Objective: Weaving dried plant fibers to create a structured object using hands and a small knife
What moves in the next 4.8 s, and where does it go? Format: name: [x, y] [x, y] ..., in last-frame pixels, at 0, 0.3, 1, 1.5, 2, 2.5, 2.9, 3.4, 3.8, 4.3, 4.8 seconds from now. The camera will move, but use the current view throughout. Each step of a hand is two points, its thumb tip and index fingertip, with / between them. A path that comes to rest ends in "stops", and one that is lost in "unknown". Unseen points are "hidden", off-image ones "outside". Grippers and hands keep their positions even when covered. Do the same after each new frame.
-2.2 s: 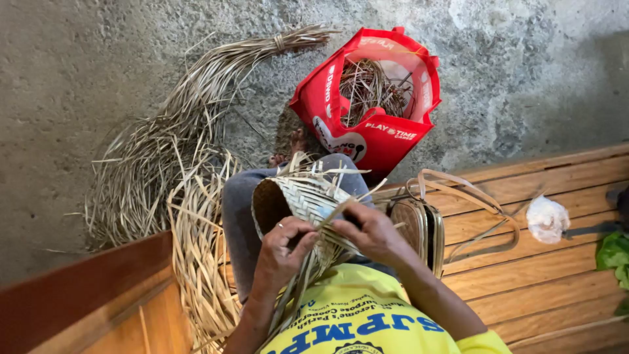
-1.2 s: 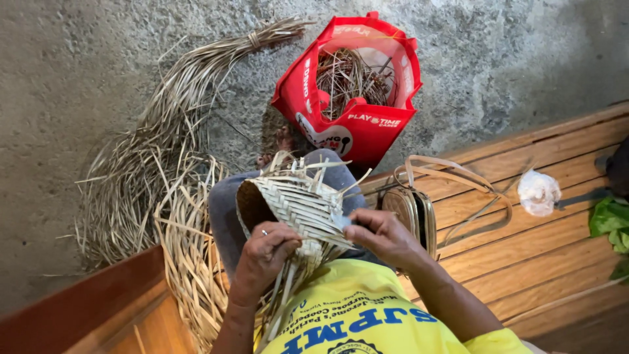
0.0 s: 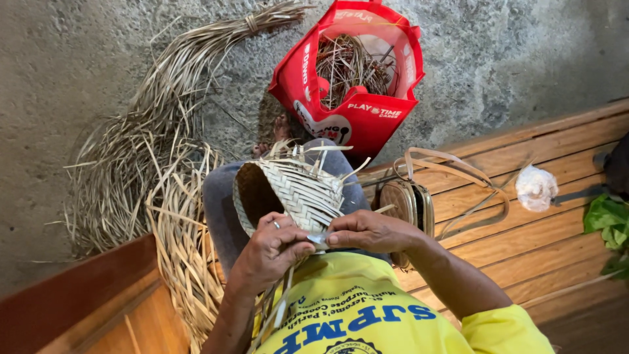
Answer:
small knife with blue handle: [322, 240] [323, 242] [321, 247] [327, 255] [400, 91] [322, 221] [315, 234] [351, 188] [316, 222] stops
left hand: [313, 252]/[314, 242] [311, 252]/[310, 244] [306, 254]/[306, 251] [304, 243]/[304, 241] [297, 240]/[295, 237] [306, 244]/[305, 235] [303, 242]/[302, 237] [263, 235]/[267, 241] [275, 232]/[271, 234] [265, 225]/[259, 228] [265, 223]/[258, 226]
right hand: [331, 240]/[332, 250] [334, 243]/[337, 253] [331, 246]/[340, 256] [337, 252]/[343, 262] [380, 101]/[396, 85] [328, 228]/[323, 234] [320, 240]/[317, 245] [338, 208]/[343, 189] [300, 236]/[309, 214] [302, 241]/[311, 219] [301, 243]/[309, 219]

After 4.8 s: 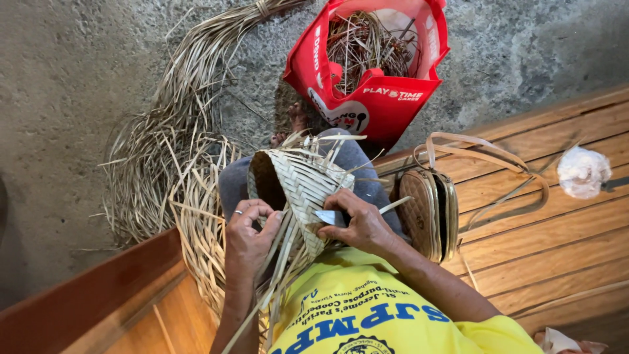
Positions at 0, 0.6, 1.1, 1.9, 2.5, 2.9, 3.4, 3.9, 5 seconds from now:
small knife with blue handle: [333, 218] [332, 218] [331, 217] [328, 210] [317, 231] [337, 245] [342, 255] [343, 250] [345, 264]
left hand: [280, 215]/[274, 219] [281, 208]/[278, 212] [287, 202]/[282, 206] [295, 196]/[290, 205] [303, 201]/[294, 209] [312, 215]/[301, 221] [316, 219]/[301, 226] [310, 227]/[304, 223] [308, 223]/[295, 215]
right hand: [317, 235]/[324, 211] [316, 234]/[324, 210] [315, 234]/[322, 209] [326, 216]/[317, 201] [315, 213]/[302, 212] [335, 233]/[316, 224] [341, 233]/[326, 230] [342, 232]/[323, 227] [340, 247]/[322, 241]

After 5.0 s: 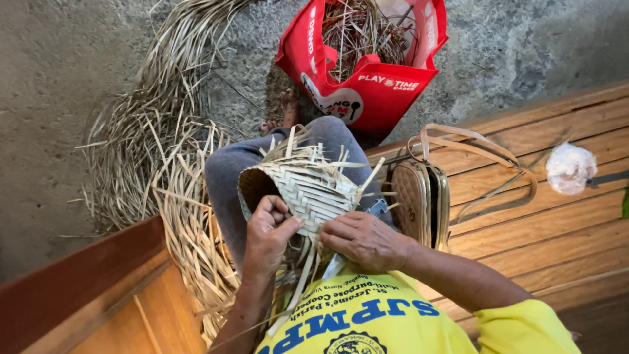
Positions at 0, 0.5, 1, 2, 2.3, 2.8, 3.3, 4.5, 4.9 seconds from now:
small knife with blue handle: [337, 263] [366, 256] [340, 231] [334, 239] [351, 250] [353, 248] [392, 251] [362, 261] [340, 236]
left hand: [300, 218]/[287, 209] [297, 216]/[283, 206] [303, 222]/[294, 204] [298, 231]/[296, 223] [291, 230]/[290, 225] [305, 236]/[304, 237] [293, 230]/[294, 241] [310, 244]/[309, 234] [295, 233]/[298, 254]
right hand: [332, 245]/[314, 238] [361, 238]/[345, 234] [328, 246]/[331, 242] [329, 242]/[326, 236] [352, 254]/[341, 245] [342, 256]/[336, 248] [386, 262]/[373, 258] [345, 261]/[352, 264] [327, 258]/[307, 243]

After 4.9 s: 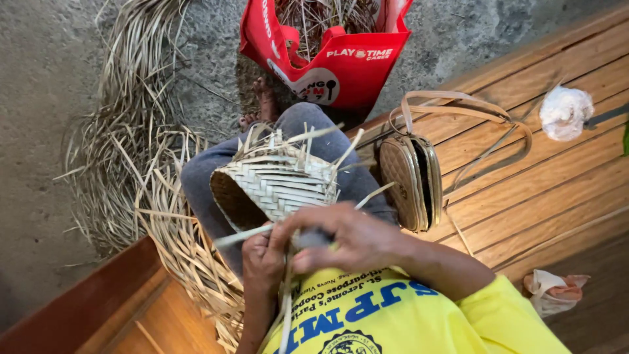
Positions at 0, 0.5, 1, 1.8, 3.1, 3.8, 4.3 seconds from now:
small knife with blue handle: [313, 238] [317, 225] [315, 223] [311, 223] [310, 222] [328, 217] [308, 214]
left hand: [280, 229]/[287, 248] [282, 231]/[282, 223] [282, 233]/[284, 229] [280, 259]/[282, 251] [283, 214]/[272, 214] [279, 210]/[259, 188] [289, 216]/[264, 190]
right hand: [298, 267]/[281, 248] [321, 227]/[321, 216] [313, 228]/[319, 221] [309, 235]/[315, 219] [308, 231]/[310, 215] [313, 218]/[318, 209] [297, 225]/[301, 217]

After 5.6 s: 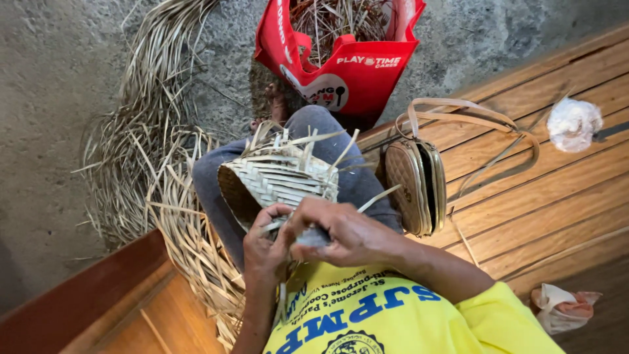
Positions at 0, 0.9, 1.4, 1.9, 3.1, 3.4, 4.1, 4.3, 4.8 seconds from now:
small knife with blue handle: [313, 237] [309, 227] [316, 221] stops
left hand: [295, 222]/[291, 208] [290, 222]/[280, 210] [294, 231]/[296, 218] [288, 234]/[292, 227] [277, 218]/[270, 224] [278, 218]/[269, 222] [277, 216]/[269, 221] [276, 215]/[270, 218] [277, 212]/[273, 212]
right hand: [296, 247]/[298, 236] [311, 229]/[316, 222] [312, 236]/[322, 220] [312, 235]/[318, 219] stops

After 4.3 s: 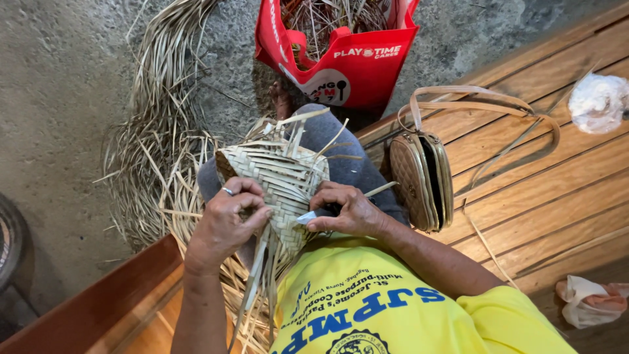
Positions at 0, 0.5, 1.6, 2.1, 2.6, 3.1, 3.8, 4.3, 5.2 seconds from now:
small knife with blue handle: [313, 216] [313, 216] [312, 215] [317, 216] [309, 229] [322, 231] [333, 224] [335, 218] [333, 217]
left hand: [270, 211]/[264, 214] [273, 208]/[269, 208] [271, 205]/[268, 207] [279, 211]/[229, 179] [284, 210]/[259, 175] [277, 215]/[253, 180] [275, 209]/[281, 193] [287, 212]/[288, 205] [306, 217]/[285, 207]
right hand: [309, 229]/[311, 213] [308, 228]/[310, 213] [310, 227]/[311, 212] [312, 234]/[313, 214] [294, 216]/[287, 210] [312, 216]/[305, 207] [340, 214]/[315, 205] [330, 207]/[317, 204] [325, 214]/[318, 205]

